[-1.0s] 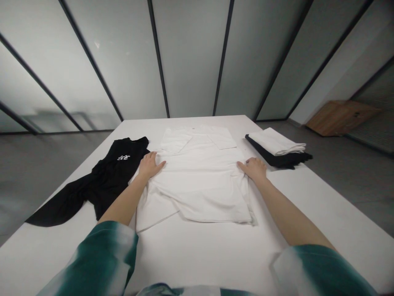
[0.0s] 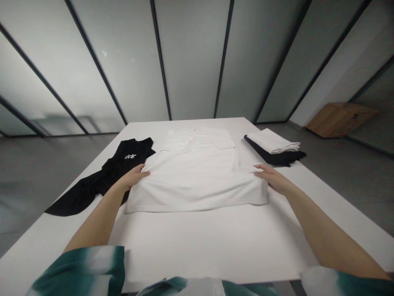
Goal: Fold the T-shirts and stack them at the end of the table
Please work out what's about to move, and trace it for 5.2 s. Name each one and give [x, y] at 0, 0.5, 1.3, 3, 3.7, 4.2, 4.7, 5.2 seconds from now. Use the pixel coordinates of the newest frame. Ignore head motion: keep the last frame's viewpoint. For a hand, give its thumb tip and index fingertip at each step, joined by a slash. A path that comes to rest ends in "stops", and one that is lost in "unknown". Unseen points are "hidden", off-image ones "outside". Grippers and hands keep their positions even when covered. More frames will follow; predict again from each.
white T-shirt: [199, 169] [200, 166] [198, 151] [200, 175] [200, 175] [198, 176] [198, 168] [198, 169]
left hand: [151, 172]/[148, 167] [155, 200]/[158, 195] [161, 156]/[155, 149] unknown
right hand: [252, 172]/[248, 169] [261, 197]/[257, 194] [235, 149]/[238, 144] [257, 182]/[250, 177] [236, 151]/[235, 150] [238, 151]/[236, 150] [232, 140]/[233, 135] [226, 150]/[230, 140]

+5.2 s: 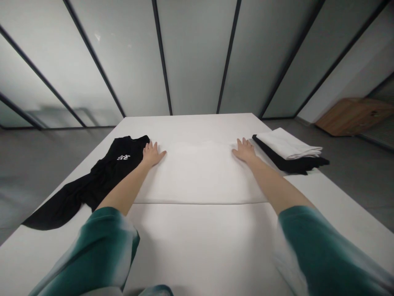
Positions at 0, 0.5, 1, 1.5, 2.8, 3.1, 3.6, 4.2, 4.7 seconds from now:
white T-shirt: [199, 171] [201, 171] [200, 162] [204, 175] [206, 178] [206, 176] [211, 140] [203, 129] [200, 161]
left hand: [167, 153]/[157, 144] [174, 171]/[170, 159] [183, 170]/[173, 161] [189, 167]/[185, 155] [183, 150]/[179, 148] [182, 141]/[179, 137] [163, 107]/[163, 106] [163, 89]/[165, 92] [153, 167]/[154, 165]
right hand: [232, 150]/[236, 140] [206, 203]/[207, 182] [216, 164]/[214, 160] [216, 167]/[221, 158] [239, 165]/[241, 170] [249, 156]/[254, 159] [273, 113]/[279, 111] [255, 104]/[258, 98] [251, 167]/[250, 166]

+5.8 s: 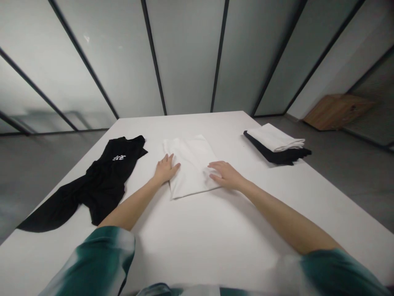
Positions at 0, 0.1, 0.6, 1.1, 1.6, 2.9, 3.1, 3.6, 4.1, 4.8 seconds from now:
white T-shirt: [192, 165] [192, 165] [197, 161] [198, 161] [197, 160] [198, 154] [197, 153] [199, 165] [198, 169] [201, 169]
left hand: [178, 163]/[171, 156] [181, 166]/[175, 158] [183, 163]/[178, 154] [182, 169]/[180, 165] [190, 187]/[190, 173] [174, 173]/[181, 166] [173, 168]/[178, 163] [175, 151]/[171, 148] [173, 160]/[174, 158] [188, 166]/[187, 159]
right hand: [209, 177]/[205, 170] [208, 174]/[205, 165] [209, 168]/[208, 159] [214, 170]/[211, 167] [205, 186]/[204, 171] [223, 171]/[215, 165] [226, 168]/[219, 163] [223, 154]/[222, 150] [220, 164]/[217, 160] [220, 160]/[218, 155]

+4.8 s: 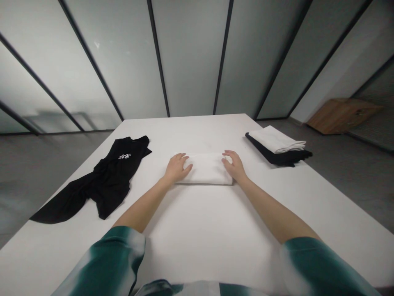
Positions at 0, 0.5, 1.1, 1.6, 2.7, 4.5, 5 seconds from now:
white T-shirt: [203, 169] [202, 170] [200, 170] [197, 169] [196, 169] hidden [279, 139]
left hand: [190, 166]/[189, 159] [193, 172]/[190, 162] [176, 158]/[175, 156] [172, 156]/[171, 157] stops
right hand: [222, 160]/[220, 156] [211, 171]/[210, 163] [217, 164]/[223, 165] [216, 165]/[217, 161] [215, 164]/[214, 160] unknown

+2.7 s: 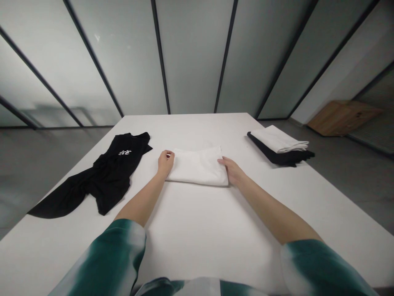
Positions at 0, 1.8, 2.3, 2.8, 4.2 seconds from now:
white T-shirt: [197, 167] hidden [282, 138] stops

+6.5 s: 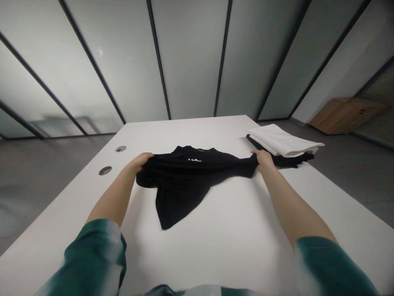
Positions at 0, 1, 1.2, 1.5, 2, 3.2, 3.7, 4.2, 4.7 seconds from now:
black T-shirt with white lettering: [188, 177] [187, 185] [188, 185] [189, 185] [191, 171] [201, 162] [199, 165] stops
left hand: [157, 157]/[157, 159] [151, 155]/[153, 157] [154, 156]/[152, 150] [183, 156]/[183, 150] [183, 145]/[180, 135] [187, 175]/[182, 165] [174, 164]/[172, 159] [180, 174]/[178, 166] [173, 171]/[171, 165]
right hand: [250, 149]/[250, 149] [227, 163]/[229, 168] [229, 164]/[228, 161] [230, 160]/[228, 160] [217, 142]/[220, 129] [216, 168]/[218, 161] [221, 175]/[223, 163] [228, 170]/[229, 163] [227, 171]/[229, 163]

